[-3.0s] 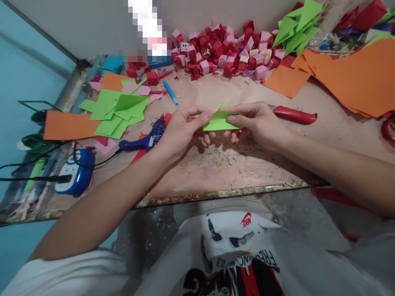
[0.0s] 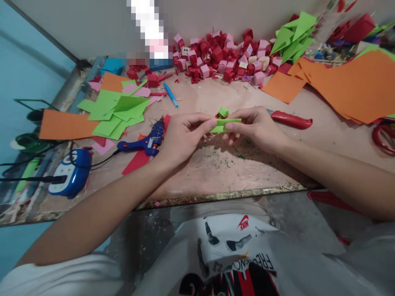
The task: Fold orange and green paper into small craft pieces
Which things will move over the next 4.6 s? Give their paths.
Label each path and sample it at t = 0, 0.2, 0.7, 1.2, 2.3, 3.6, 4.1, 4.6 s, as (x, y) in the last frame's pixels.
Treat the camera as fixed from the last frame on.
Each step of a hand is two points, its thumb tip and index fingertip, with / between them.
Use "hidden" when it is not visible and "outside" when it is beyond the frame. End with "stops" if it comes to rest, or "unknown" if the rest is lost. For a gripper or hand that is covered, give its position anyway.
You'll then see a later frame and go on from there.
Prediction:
left hand: (219, 122)/(218, 128) (217, 118)/(216, 124) (219, 118)/(216, 126) (219, 119)/(218, 122) (220, 133)/(222, 138) (215, 127)/(214, 135) (218, 133)/(221, 135) (220, 133)/(225, 134)
right hand: (219, 125)/(222, 129) (221, 118)/(224, 125) (233, 112)/(224, 124) (222, 124)/(221, 121) (217, 134)/(221, 142) (220, 133)/(228, 143) (223, 132)/(220, 137) (226, 129)/(221, 135)

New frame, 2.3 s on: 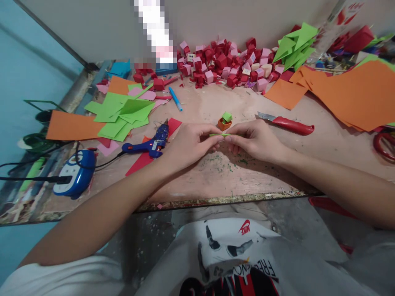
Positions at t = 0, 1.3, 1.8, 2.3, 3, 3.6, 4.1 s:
green paper folding piece: (223, 136) (223, 133) (224, 134) (226, 134) (226, 138) (228, 146) (228, 144)
left hand: (224, 138)/(225, 142) (219, 132)/(217, 139) (222, 138)/(224, 140) (225, 138)/(229, 139) (226, 138)/(228, 138) (229, 147)/(224, 143) (233, 143)/(221, 143)
right hand: (221, 139)/(225, 147) (224, 138)/(231, 148) (227, 137)/(224, 141) (230, 135)/(225, 140) (229, 135)/(225, 142) (226, 141)/(223, 144) (228, 143)/(220, 145)

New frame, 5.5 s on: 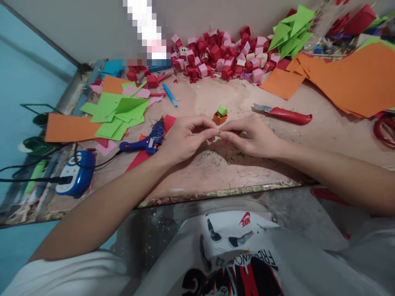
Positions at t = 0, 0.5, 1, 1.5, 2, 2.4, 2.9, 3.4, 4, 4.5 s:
green paper folding piece: (220, 132) (222, 130) (223, 132) (222, 133) (222, 129) (224, 143) (218, 131) (219, 132) (221, 126) (217, 85)
left hand: (224, 132)/(217, 137) (221, 127)/(215, 133) (224, 133)/(220, 135) (228, 134)/(218, 139) (222, 127)/(213, 131) (225, 138)/(218, 139) (223, 128)/(221, 133) (222, 129)/(223, 133) (215, 125)/(219, 132) (217, 83)/(218, 95)
right hand: (219, 136)/(217, 141) (219, 136)/(220, 141) (220, 136)/(226, 146) (220, 137)/(229, 147) (229, 128)/(219, 127) (224, 143)/(218, 141) (221, 136)/(223, 133) (216, 135)/(224, 135) (218, 131)/(222, 140) (211, 97)/(224, 114)

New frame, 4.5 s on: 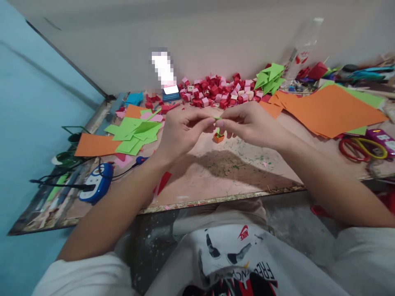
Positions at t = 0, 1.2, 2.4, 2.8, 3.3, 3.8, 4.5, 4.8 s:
green paper folding piece: (217, 119) (216, 136) (215, 140) (216, 141) (219, 142) (220, 140) (214, 128) (214, 130)
left hand: (216, 118)/(217, 125) (219, 140)/(216, 141) (213, 134)/(217, 138) (213, 135)/(217, 140) (214, 136)/(215, 139) (218, 138)/(215, 142) (213, 127)/(209, 130) (216, 134)/(214, 135)
right hand: (213, 127)/(221, 136) (214, 138)/(214, 131) (211, 139)/(214, 138) (209, 142)/(214, 140) (213, 140)/(214, 143) (211, 141)/(216, 144) (211, 136)/(218, 130) (212, 134)/(216, 134)

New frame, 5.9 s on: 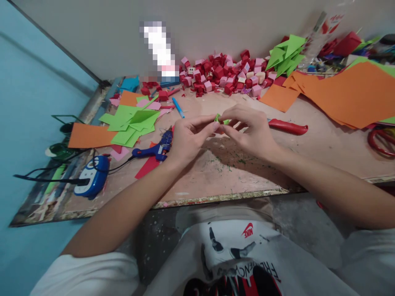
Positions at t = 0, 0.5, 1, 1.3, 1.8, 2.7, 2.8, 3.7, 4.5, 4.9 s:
left hand: (222, 122)/(222, 118) (218, 123)/(220, 118) (225, 125)/(221, 122) (224, 126)/(222, 123) (224, 125)/(221, 125) (222, 125)/(222, 122) (223, 125)/(223, 123) (222, 123)/(221, 125) (218, 125)/(219, 128) (218, 123)/(218, 128)

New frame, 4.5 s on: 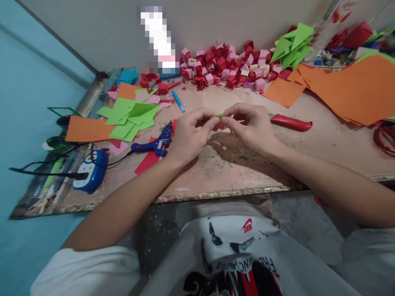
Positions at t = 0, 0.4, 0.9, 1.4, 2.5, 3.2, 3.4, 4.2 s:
green paper folding piece: (220, 117) (221, 117) (218, 114) (222, 115) (221, 118) (224, 114) (235, 102) (229, 116)
left hand: (220, 119)/(221, 123) (220, 117)/(220, 122) (216, 112)/(220, 116) (219, 119)/(220, 120) (217, 119)/(217, 119) (222, 116)/(218, 117) (222, 124)/(224, 110) (223, 127)/(225, 130)
right hand: (215, 120)/(221, 123) (215, 120)/(221, 124) (218, 116)/(222, 118) (221, 116)/(220, 111) (216, 127)/(215, 116) (223, 115)/(229, 113) (234, 105)/(239, 99) (230, 117)/(231, 114)

